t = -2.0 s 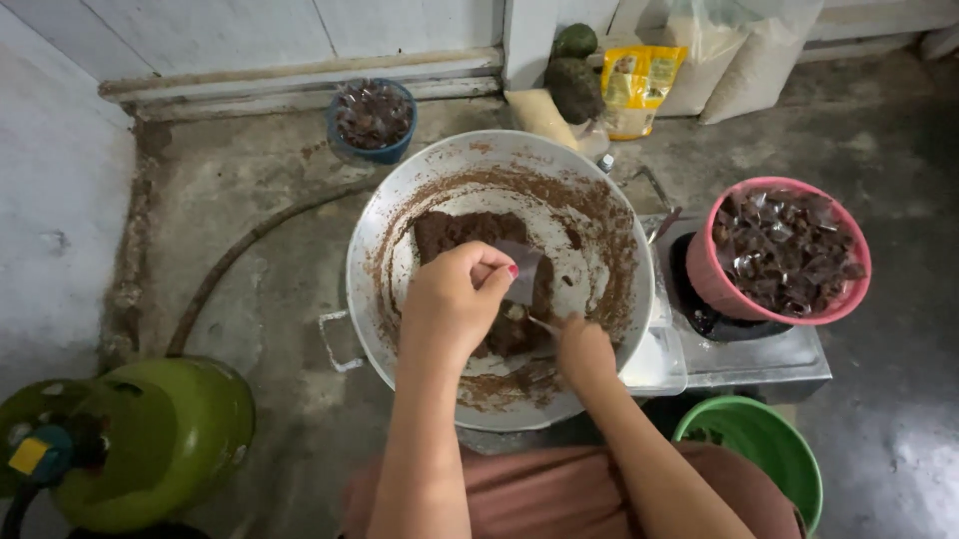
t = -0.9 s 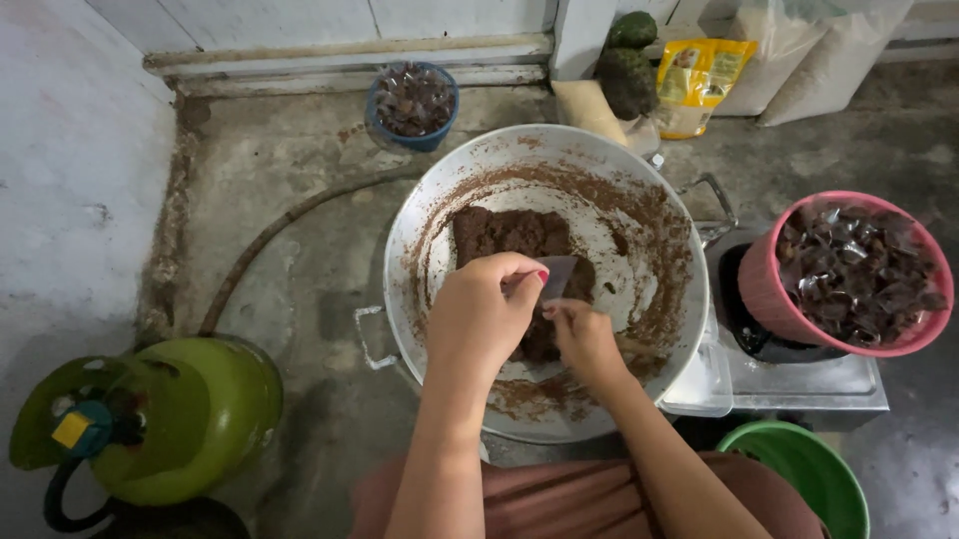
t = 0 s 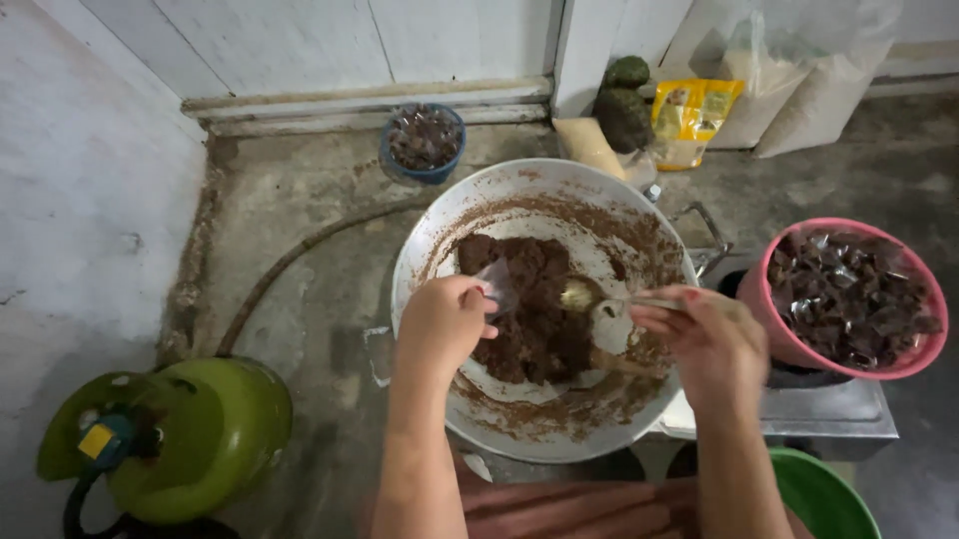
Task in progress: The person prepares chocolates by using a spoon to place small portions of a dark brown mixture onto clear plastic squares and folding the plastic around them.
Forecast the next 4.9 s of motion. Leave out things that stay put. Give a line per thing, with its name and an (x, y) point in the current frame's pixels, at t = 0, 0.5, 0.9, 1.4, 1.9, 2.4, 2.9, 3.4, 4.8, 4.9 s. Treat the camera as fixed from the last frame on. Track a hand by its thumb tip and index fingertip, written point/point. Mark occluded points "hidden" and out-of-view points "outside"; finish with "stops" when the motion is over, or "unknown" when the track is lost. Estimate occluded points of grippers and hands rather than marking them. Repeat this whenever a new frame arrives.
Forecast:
metal spoon: (611, 301) (589, 325) (571, 331) (559, 335) (572, 338) (593, 336) (626, 322) hidden (619, 309) (646, 312)
clear plastic wrapper square: (496, 286) (537, 286) (527, 282) (518, 289) (538, 298) (559, 308) (546, 310) (543, 309) (524, 307) (529, 308)
left hand: (479, 299)/(493, 295) (516, 298)/(534, 287) (513, 302)/(529, 293) (507, 300)/(522, 314) (517, 306)/(533, 293) (535, 302)/(554, 308) (515, 318)/(540, 306) (518, 316)/(538, 305) (491, 314)/(522, 308) (497, 307)/(526, 306)
right hand: (694, 301)/(678, 296) (650, 369)/(623, 357) (607, 394)/(582, 370) (590, 409)/(565, 383) (612, 413)/(580, 382) (636, 404)/(611, 382) (659, 316)/(652, 324) (558, 344)/(549, 341) (681, 298)/(666, 303) (725, 320)/(703, 331)

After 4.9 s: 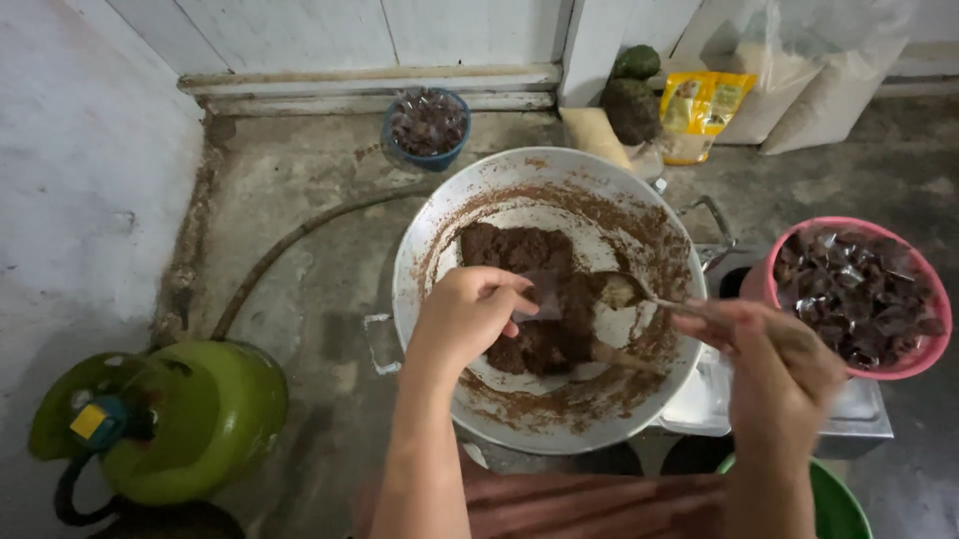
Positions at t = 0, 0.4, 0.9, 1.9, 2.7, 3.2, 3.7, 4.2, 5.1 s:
metal spoon: (656, 302) (610, 329) (610, 325) (632, 337) (642, 331) (634, 349) (638, 354) (664, 343) (672, 348)
clear plastic wrapper square: (538, 295) (559, 296) (565, 299) (570, 299) (573, 299) (569, 305) stops
left hand: (505, 293)/(534, 293) (521, 298)/(548, 290) (532, 294)/(554, 298) (540, 297)/(562, 301) (541, 299)/(567, 294) (538, 305)/(572, 300) (538, 306)/(578, 298) (535, 304)/(570, 292) (539, 307)/(566, 298)
right hand: (738, 312)/(715, 323) (668, 398)/(644, 388) (657, 402)/(638, 391) (669, 388)/(665, 383) (676, 397)/(673, 374) (683, 404)/(662, 398) (688, 404)/(666, 405) (736, 414)/(710, 409) (752, 418)/(728, 412)

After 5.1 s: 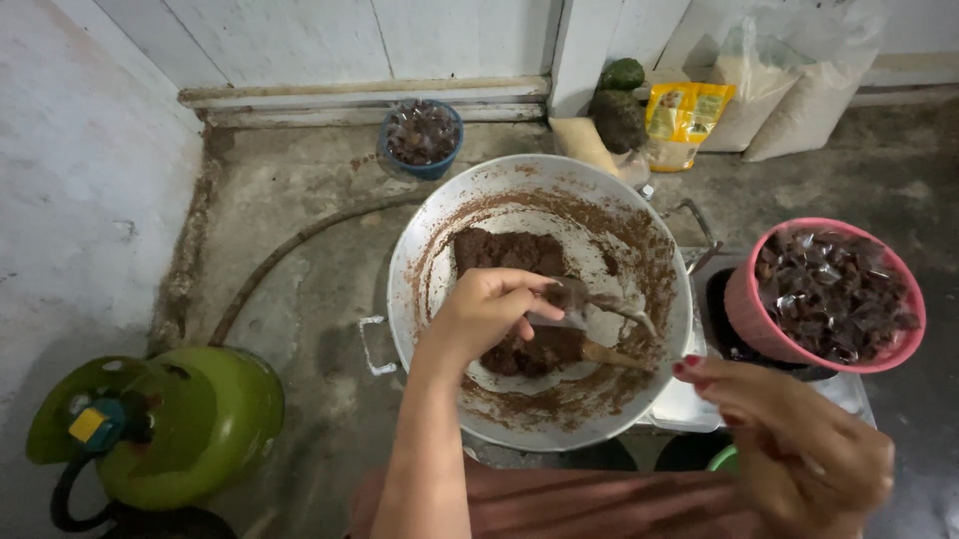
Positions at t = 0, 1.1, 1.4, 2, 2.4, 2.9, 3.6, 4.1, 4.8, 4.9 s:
metal spoon: (650, 328) (626, 350) (633, 350) (581, 340) (597, 350) stops
clear plastic wrapper square: (562, 301) (569, 314) (567, 314) (578, 315) (583, 320) (584, 324) (601, 333) stops
left hand: (529, 299)/(555, 291) (537, 309)/(571, 308) (535, 310)/(574, 302) (546, 311)/(570, 296) (554, 316)/(575, 302) (561, 319)/(583, 303) (574, 329)/(602, 319) (576, 326)/(603, 315) (583, 317)/(595, 313) (583, 319)/(598, 314)
right hand: (727, 393)/(704, 387) (684, 406)/(648, 397) (692, 403)/(662, 403) (594, 339)/(585, 335) (614, 354)/(608, 348) (634, 340)/(631, 313) (633, 335)/(636, 337) (620, 336)/(626, 337) stops

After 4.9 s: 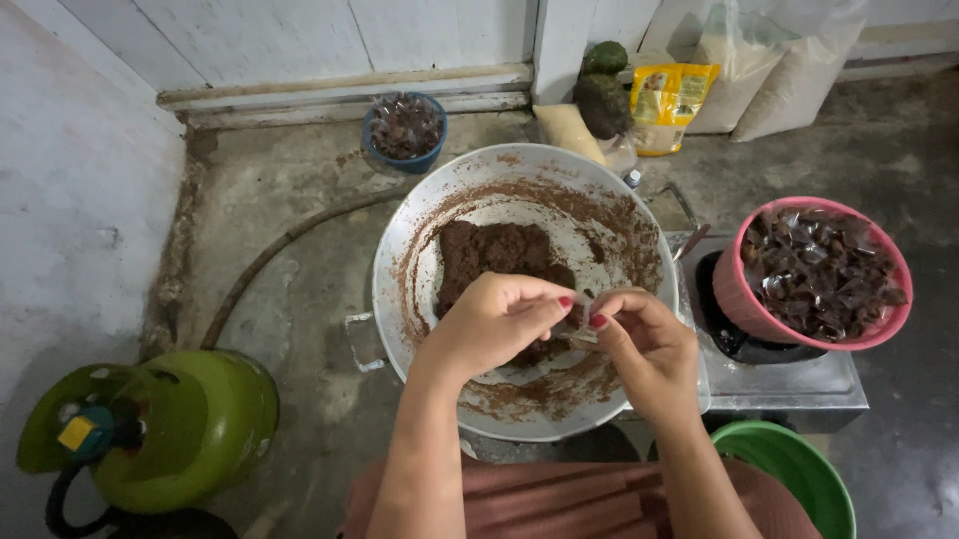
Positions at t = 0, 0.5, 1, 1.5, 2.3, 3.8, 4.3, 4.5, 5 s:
clear plastic wrapper square: (578, 316) (577, 324) (585, 318) (574, 313) (569, 324) (576, 337) (590, 333) stops
left hand: (559, 307)/(576, 300) (565, 309)/(574, 306) (567, 324)/(570, 314) (556, 295)/(559, 305) (564, 309)/(565, 313) (575, 358)/(578, 269) (594, 345)/(581, 329) (596, 346)/(585, 327) (602, 336)/(593, 330)

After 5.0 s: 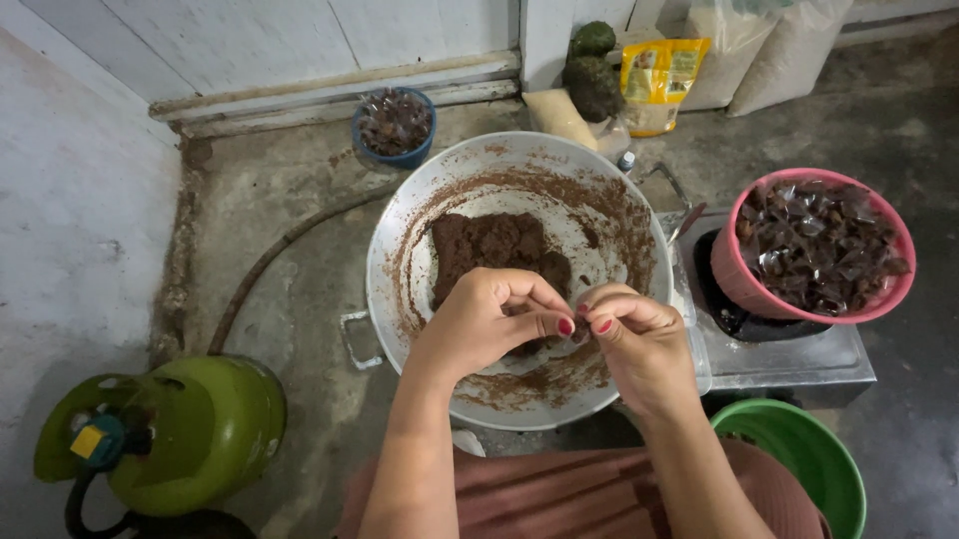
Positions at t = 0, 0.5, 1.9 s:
clear plastic wrapper square: (580, 325) (583, 319) (590, 307)
left hand: (583, 322)/(576, 317) (584, 319)/(577, 313) (590, 300)/(578, 282)
right hand: (593, 318)/(589, 318) (598, 318)/(594, 318) (616, 308)/(609, 306)

